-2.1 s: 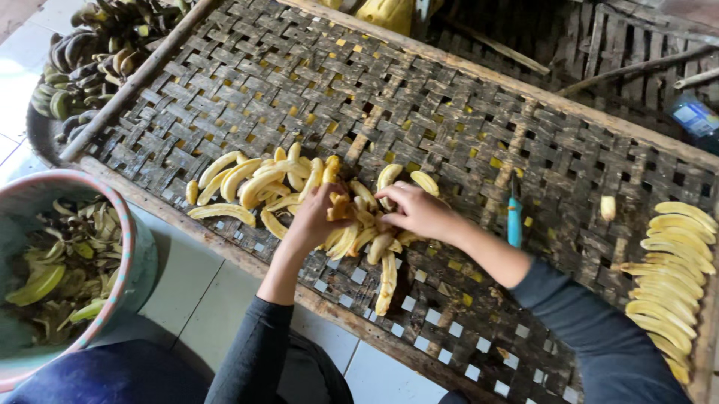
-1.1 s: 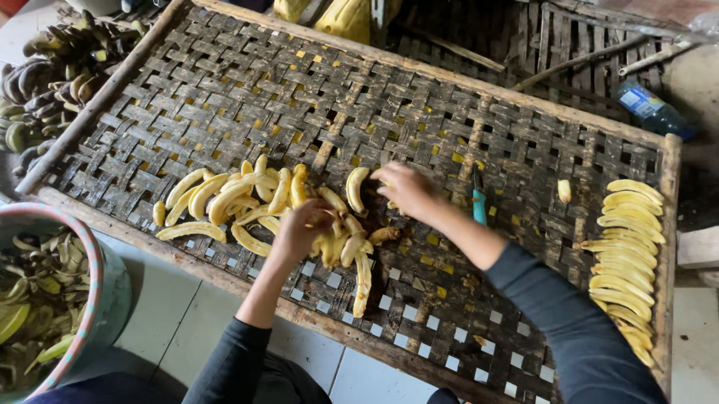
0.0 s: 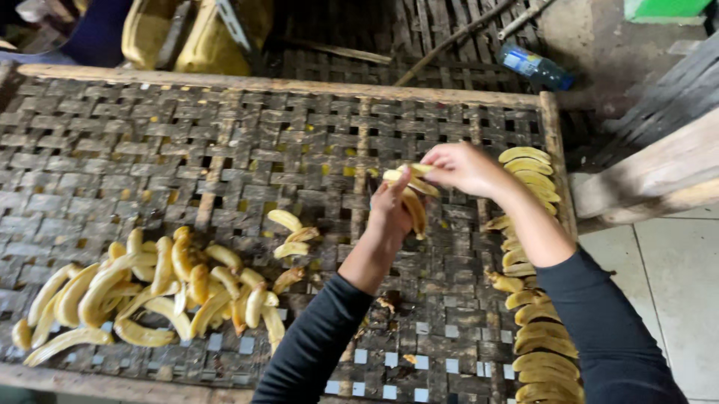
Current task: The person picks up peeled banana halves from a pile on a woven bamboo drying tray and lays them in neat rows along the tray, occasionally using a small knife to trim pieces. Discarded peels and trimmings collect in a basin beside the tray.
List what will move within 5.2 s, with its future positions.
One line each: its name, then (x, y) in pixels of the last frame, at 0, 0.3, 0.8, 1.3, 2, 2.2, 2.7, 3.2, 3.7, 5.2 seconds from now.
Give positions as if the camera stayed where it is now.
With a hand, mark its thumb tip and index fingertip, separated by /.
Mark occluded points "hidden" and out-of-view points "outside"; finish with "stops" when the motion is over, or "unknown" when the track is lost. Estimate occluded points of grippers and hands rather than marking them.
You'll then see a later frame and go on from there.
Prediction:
pale curved banana half: (419, 169) (496, 136) (518, 138) stops
peeled banana half: (409, 182) (445, 183) (456, 175) (490, 133) (516, 127) stops
browned banana half: (415, 210) (446, 212) (455, 206) (441, 198) (436, 173) (434, 162) (509, 117) (510, 120) (506, 119) (517, 117)
left hand: (403, 162)/(409, 164) (434, 168)/(445, 175) (442, 171)/(445, 163) (434, 173)/(443, 173) (422, 166)/(416, 160) (428, 161)/(422, 153) (330, 226)/(328, 215) (306, 238)/(304, 230) (222, 276)/(213, 250) (264, 295)/(245, 250)
right hand: (424, 175)/(418, 167) (498, 123)/(490, 127) (514, 119)/(508, 113) (502, 123)/(499, 116) (496, 127)/(493, 126) (450, 164)/(440, 161) (526, 104)/(515, 102) (523, 110)/(514, 105) (521, 115)/(514, 108) (288, 260)/(283, 249)

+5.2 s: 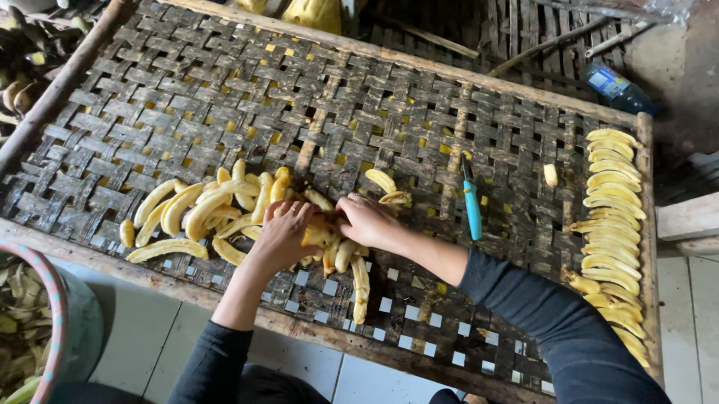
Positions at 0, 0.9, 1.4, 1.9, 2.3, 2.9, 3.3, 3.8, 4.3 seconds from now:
long curved peeled banana: (318, 235) (429, 188) (528, 174) (525, 173) (498, 181) (496, 181) (495, 190) (500, 189) (508, 188)
short brown-tipped banana half: (318, 200) (318, 200) (318, 200) (318, 200) (318, 200) (318, 200) (318, 200) (318, 200) (322, 219)
left hand: (320, 255)/(311, 208) (399, 180)/(404, 181) (504, 166)/(488, 163) (498, 180)/(500, 170) (475, 180)/(473, 175) (466, 181)/(476, 180) (444, 190)/(444, 180) (291, 216)/(286, 189) (299, 221)/(308, 206)
right hand: (345, 228)/(342, 216) (433, 182)/(421, 182) (535, 175)/(528, 170) (535, 177)/(524, 170) (522, 171)/(521, 168) (499, 197)/(490, 195) (513, 223)/(498, 211) (498, 213)/(487, 210) (473, 218)/(462, 213)

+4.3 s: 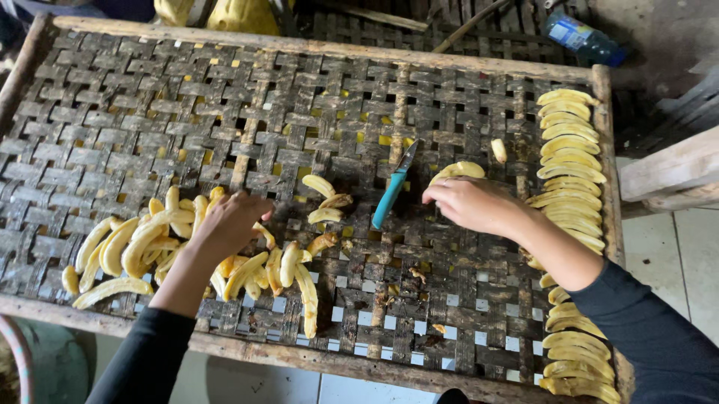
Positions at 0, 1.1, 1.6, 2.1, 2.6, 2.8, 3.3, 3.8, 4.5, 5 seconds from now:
long curved peeled banana: (457, 171) (457, 171) (457, 171) (457, 171) (449, 179) (429, 178) (399, 218) (402, 235) (398, 243) (401, 234)
short brown-tipped banana half: (264, 233) (552, 88) (562, 86) (569, 82) stops
left hand: (258, 234)/(265, 217) (401, 210)/(410, 182) (385, 223)/(393, 205) (355, 239)/(354, 225) (388, 239)/(389, 231) (402, 210)/(396, 196) (405, 214)/(412, 201) (414, 232)/(410, 215) (410, 237)/(405, 221) (404, 233)/(403, 218)
right hand: (433, 204)/(423, 200) (554, 79)/(546, 72) (574, 80)/(579, 73) (462, 136)/(460, 130) (454, 182)/(452, 167) (439, 185)/(443, 174) (433, 229)/(430, 212) (427, 219)/(416, 215) (417, 222)/(413, 217) (422, 227)/(419, 216)

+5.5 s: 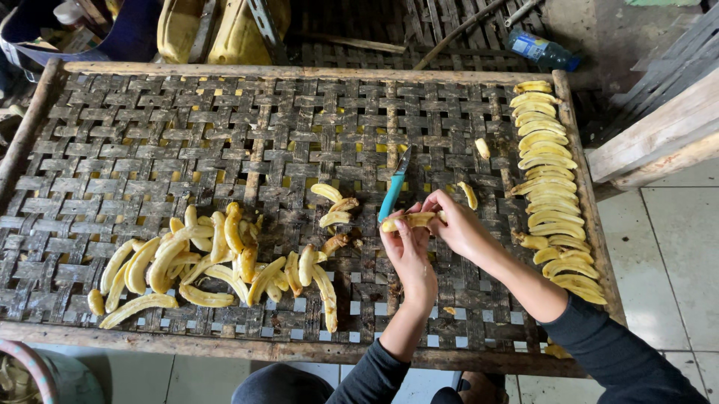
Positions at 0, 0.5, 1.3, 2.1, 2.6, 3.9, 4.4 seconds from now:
long curved peeled banana: (408, 221) (408, 216) (431, 246) (507, 334) (525, 350) hidden (522, 345)
long flat banana half: (327, 297) (327, 297) (327, 297) hidden hidden (335, 300) (499, 311)
left hand: (397, 225)/(402, 215) (391, 214)/(391, 196) (411, 216)/(418, 205) (493, 341)/(488, 328) (497, 362)/(505, 346) (321, 243)/(313, 232) (412, 295)/(412, 288)
right hand: (426, 224)/(424, 212) (426, 218)/(418, 191) (421, 225)/(415, 214) (516, 336)/(508, 323) (531, 346)/(523, 339) (330, 288)/(339, 282) (498, 316)/(492, 309)

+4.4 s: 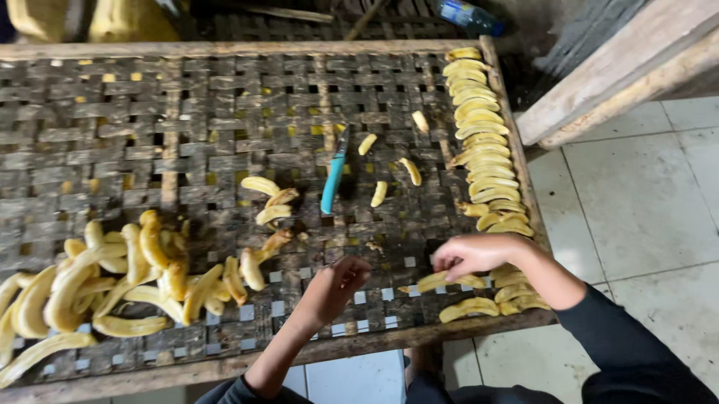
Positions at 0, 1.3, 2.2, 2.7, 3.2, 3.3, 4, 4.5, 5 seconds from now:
long flat banana half: (447, 279) (462, 292) stops
peeled banana half: hidden (108, 250) (428, 260) (462, 277) stops
peeled banana half: hidden hidden hidden (75, 295) (118, 286) (180, 261) (342, 236) (404, 243) (471, 261)
left hand: (365, 277)/(363, 269) (137, 255)/(116, 232) (157, 288)/(138, 242) (71, 322)/(51, 322) (106, 300)/(112, 284) (140, 308)/(160, 280) (276, 266)/(241, 252) (263, 275)/(249, 248) (160, 253)/(149, 246)
right hand: (447, 283)/(441, 276) (383, 261)/(381, 253) (427, 255)/(420, 261) (458, 280)/(458, 275) (419, 258)/(415, 255) (390, 271)/(382, 263) (363, 246)/(376, 237) (408, 246)/(410, 238) (469, 255)/(469, 251)

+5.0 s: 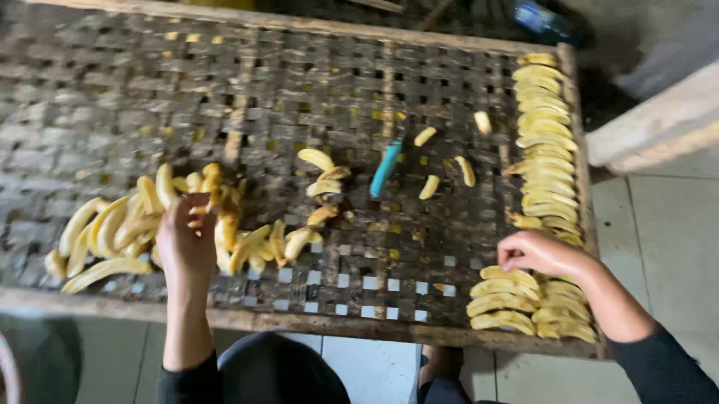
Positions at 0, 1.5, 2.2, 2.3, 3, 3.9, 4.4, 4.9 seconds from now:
browned banana half: (135, 229) (395, 235) (492, 265) stops
short banana half: hidden (373, 225) (423, 241) (425, 240) (485, 255) (495, 251) stops
peeled banana half: (148, 194) (148, 194) (148, 194) (148, 194) (148, 194) (148, 194) (149, 209) (428, 192)
left hand: (213, 209)/(204, 201) (393, 231)/(394, 226) (436, 243)/(438, 233) (437, 243)/(439, 234) (464, 278)/(461, 255) (140, 189)/(105, 175) (160, 188)/(156, 182) (427, 204)/(421, 184)
right hand: (505, 269)/(506, 265) (388, 237)/(386, 207) (520, 275)/(521, 268) (523, 273)/(522, 268) (499, 252)/(495, 246) (481, 226)/(477, 220) (447, 231)/(442, 221) (426, 207)/(413, 181)

